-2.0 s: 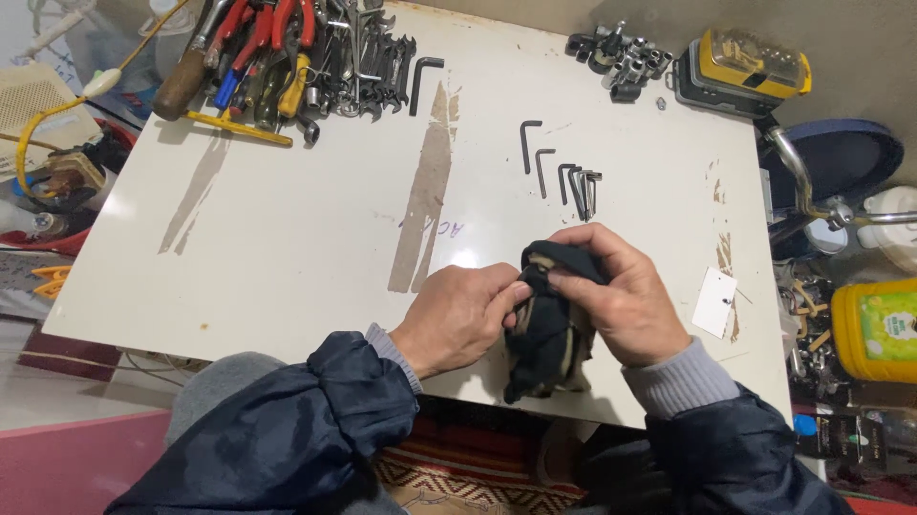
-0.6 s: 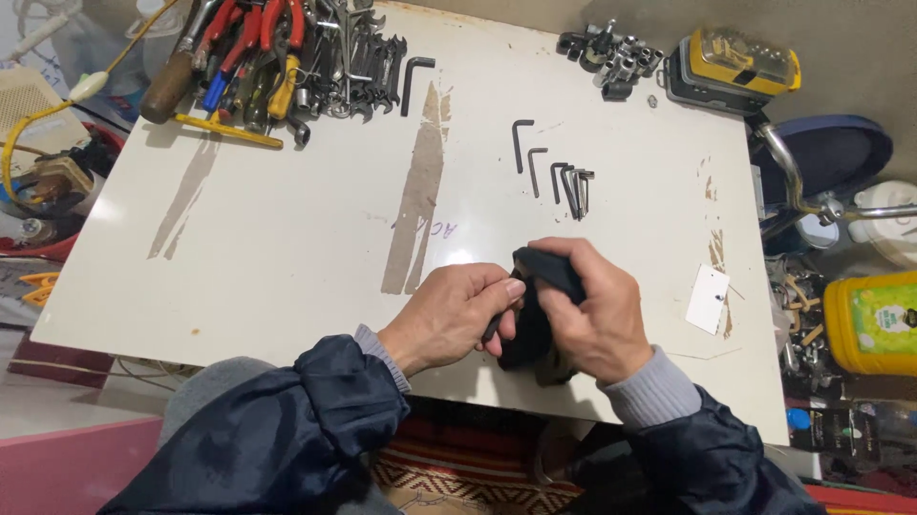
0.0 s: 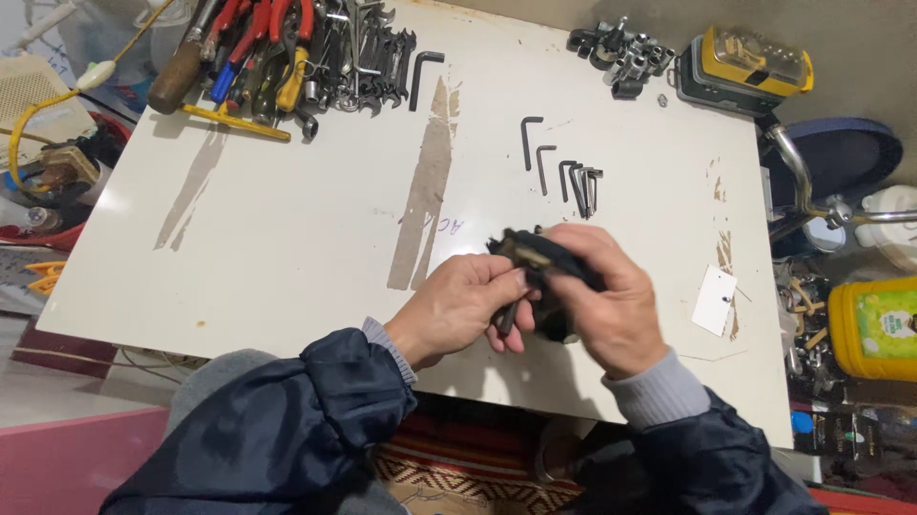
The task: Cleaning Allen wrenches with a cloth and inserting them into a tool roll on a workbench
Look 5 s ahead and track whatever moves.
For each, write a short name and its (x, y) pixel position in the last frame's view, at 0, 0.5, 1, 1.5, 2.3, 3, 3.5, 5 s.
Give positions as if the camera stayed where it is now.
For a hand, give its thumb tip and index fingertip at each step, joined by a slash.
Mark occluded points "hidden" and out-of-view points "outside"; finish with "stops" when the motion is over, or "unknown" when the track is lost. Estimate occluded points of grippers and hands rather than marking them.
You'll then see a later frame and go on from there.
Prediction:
black and khaki camouflage cloth: (549, 269) (562, 292) (548, 290) (542, 293) (545, 299) (550, 277) (546, 299) (546, 338)
large black Allen wrench: (512, 306) (497, 260) (507, 312) hidden hidden hidden hidden (535, 263)
left hand: (521, 271)/(523, 304) (501, 248)/(513, 277) (522, 284)/(519, 321) (513, 281)/(518, 306) (519, 272)/(526, 303) (521, 291)/(535, 310) (523, 282)/(531, 310) (518, 291)/(531, 266)
right hand: (549, 268)/(548, 237) (587, 266)/(579, 231) (543, 281)/(534, 251) (549, 270)/(547, 242) (544, 261)/(550, 230) (560, 233)/(575, 203) (550, 261)/(558, 235) (525, 279)/(550, 275)

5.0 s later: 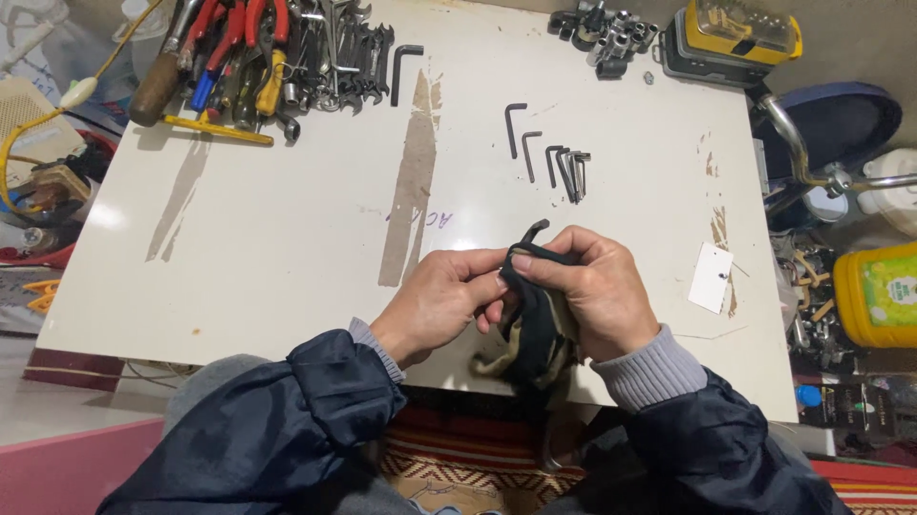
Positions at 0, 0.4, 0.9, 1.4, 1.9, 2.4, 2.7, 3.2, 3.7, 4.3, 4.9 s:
black and khaki camouflage cloth: (536, 323) (542, 311) (564, 284) (541, 288) (546, 304) (550, 273) (532, 287) (542, 305) (542, 295) (538, 303) (512, 304)
large black Allen wrench: (521, 249) (531, 244) (524, 246) (521, 248) (519, 249) (517, 250) (506, 259) (512, 269) (515, 267) (516, 251) (476, 215)
left hand: (505, 278)/(518, 252) (506, 277)/(521, 257) (506, 270)/(528, 260) (511, 272)/(519, 291) (510, 279)/(527, 291) (512, 274)/(511, 266) (507, 279)/(501, 265) (513, 284)/(507, 272) (513, 284)/(511, 282) (510, 271)/(508, 261) (479, 232)/(477, 230)
right hand: (511, 266)/(536, 260) (512, 255)/(539, 247) (574, 208)/(592, 204) (524, 249)/(546, 217) (537, 260)/(551, 239) (597, 208)/(595, 193) (542, 251)/(533, 230) (543, 255)/(540, 230) (536, 266)/(525, 233) (570, 224)/(554, 220) (520, 326)/(531, 255)

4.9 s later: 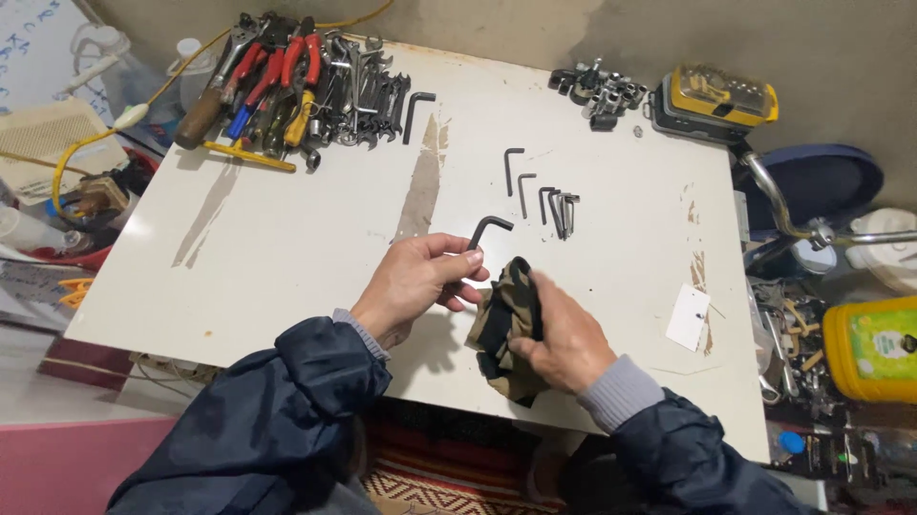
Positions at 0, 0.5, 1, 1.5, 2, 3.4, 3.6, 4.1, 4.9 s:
black and khaki camouflage cloth: (506, 326) (548, 282) (520, 292) (523, 303) (527, 293) (528, 295) (534, 286) (539, 310) (557, 334)
large black Allen wrench: (477, 239) (497, 248) hidden hidden hidden (517, 278) (518, 280) (520, 284) (517, 276)
left hand: (479, 253)/(477, 253) (495, 266)/(491, 263) (505, 294)/(505, 294) (509, 301)/(517, 303) (518, 297)/(525, 304) (508, 300)/(512, 278) (504, 304)/(513, 288) (509, 298)/(517, 287) (505, 292)/(516, 292)
right hand: (512, 347)/(526, 283) (552, 285)/(562, 260) (536, 290)/(526, 235) (549, 290)/(533, 249) (546, 286)/(537, 260) (552, 245)/(546, 237) (525, 277)/(531, 253) (574, 235)/(568, 238) (538, 265)/(538, 247)

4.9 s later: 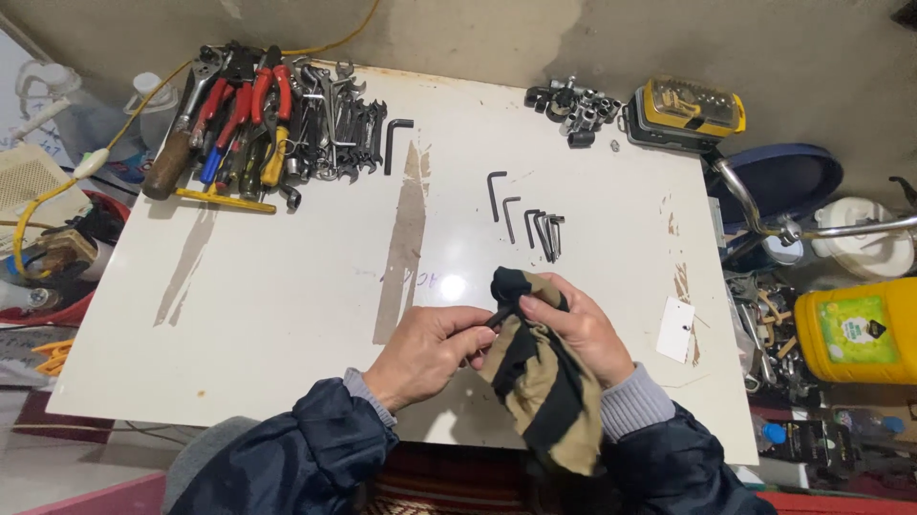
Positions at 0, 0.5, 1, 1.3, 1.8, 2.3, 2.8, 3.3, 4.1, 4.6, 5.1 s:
black and khaki camouflage cloth: (542, 372) (532, 347) (510, 317) (517, 341) (514, 330) (494, 310) (514, 336) (515, 358) (504, 308) (512, 330) (519, 322)
large black Allen wrench: (499, 316) (462, 274) (492, 358) (497, 317) (466, 289) (488, 358) (503, 334) (505, 337) (491, 321) (497, 319) (496, 327)
left hand: (488, 333)/(498, 331) (456, 294)/(469, 296) (500, 339)/(499, 361) (493, 335)/(496, 349) (469, 308)/(478, 322) (494, 337)/(495, 363) (491, 344)/(499, 362) (496, 358)/(501, 372) (483, 338)/(486, 345) (487, 340)/(491, 346) (491, 345)/(495, 351)
right hand: (518, 305)/(517, 284) (527, 300)/(537, 271) (511, 314)/(497, 292) (512, 301)/(515, 279) (524, 283)/(532, 265) (494, 308)/(488, 288) (519, 295)/(514, 276) (508, 301)/(509, 296) (508, 297)/(505, 287) (533, 278)/(526, 274) (520, 287)/(521, 281)

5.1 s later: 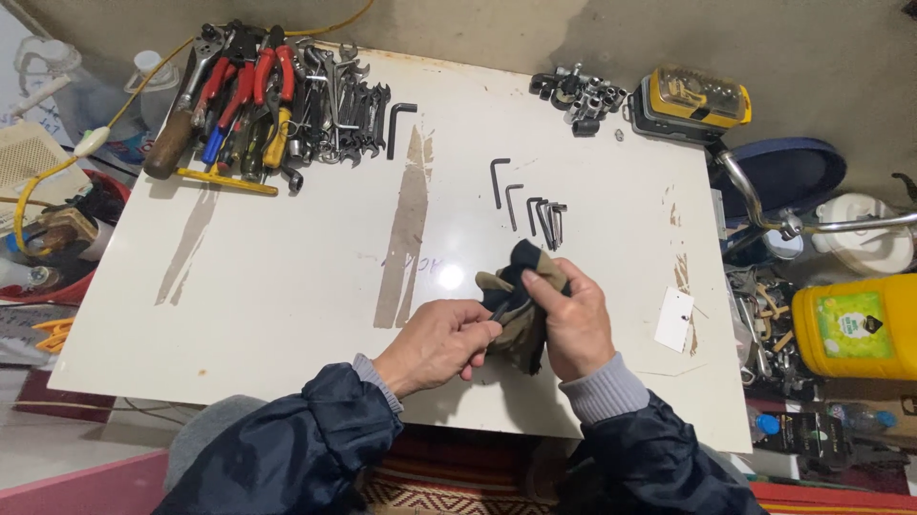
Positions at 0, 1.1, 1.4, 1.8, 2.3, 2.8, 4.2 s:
black and khaki camouflage cloth: (521, 308) (514, 299) (502, 317) (505, 328) (513, 330) (512, 329) (516, 322)
large black Allen wrench: (499, 312) (501, 297) (498, 276) (503, 280) (505, 298) (505, 298) (504, 291)
left hand: (493, 329)/(496, 336) (487, 313)/(500, 313) (480, 300)/(493, 311) (486, 303)/(496, 315) (491, 315)/(503, 326) (490, 313)/(499, 333) (491, 310)/(500, 323)
right hand: (524, 273)/(525, 267) (515, 278)/(517, 270) (503, 283)/(507, 275) (523, 268)/(522, 255) (519, 273)/(522, 273) (520, 271)/(518, 264) (510, 284)/(538, 267)

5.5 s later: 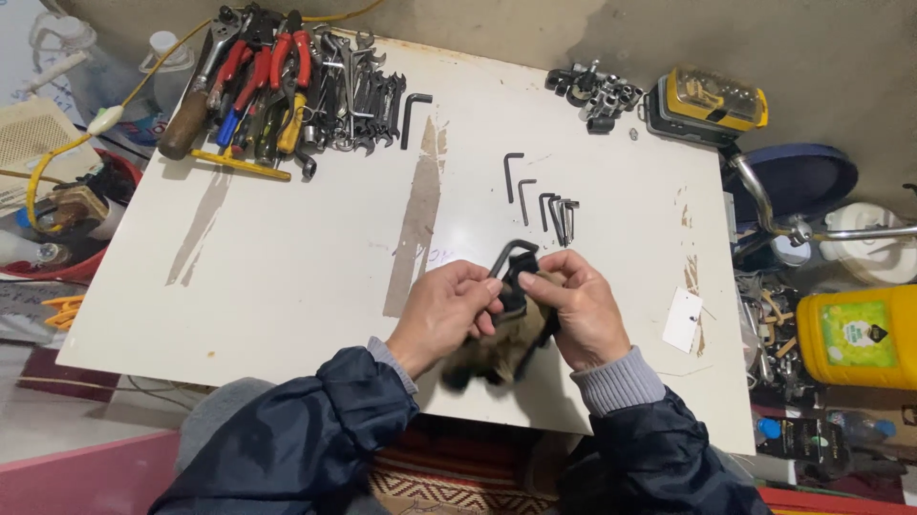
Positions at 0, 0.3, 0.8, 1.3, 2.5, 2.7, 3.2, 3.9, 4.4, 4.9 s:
black and khaki camouflage cloth: (510, 329) (529, 282) (521, 295) (505, 302) (499, 317) (500, 321) (499, 331) (511, 294) (507, 300) (526, 315)
large black Allen wrench: (500, 260) (489, 256) (503, 287) (497, 287) (497, 269) (498, 289) (498, 247) (534, 269) (524, 277) (513, 285)
left hand: (493, 284)/(492, 283) (488, 280)/(482, 280) (496, 300)/(499, 298) (491, 298)/(494, 290) (480, 277)/(479, 259) (485, 267)/(479, 291) (486, 276)/(494, 268) (512, 301)/(516, 304) (507, 293)/(507, 305) (507, 301)/(512, 294)
right hand: (519, 277)/(537, 266) (555, 256)/(571, 243) (526, 281)/(530, 255) (506, 291)/(513, 267) (536, 281)/(542, 267) (516, 301)/(525, 280) (496, 317)/(506, 289) (523, 283)/(532, 277) (521, 282)/(527, 277) (557, 263)/(559, 264)

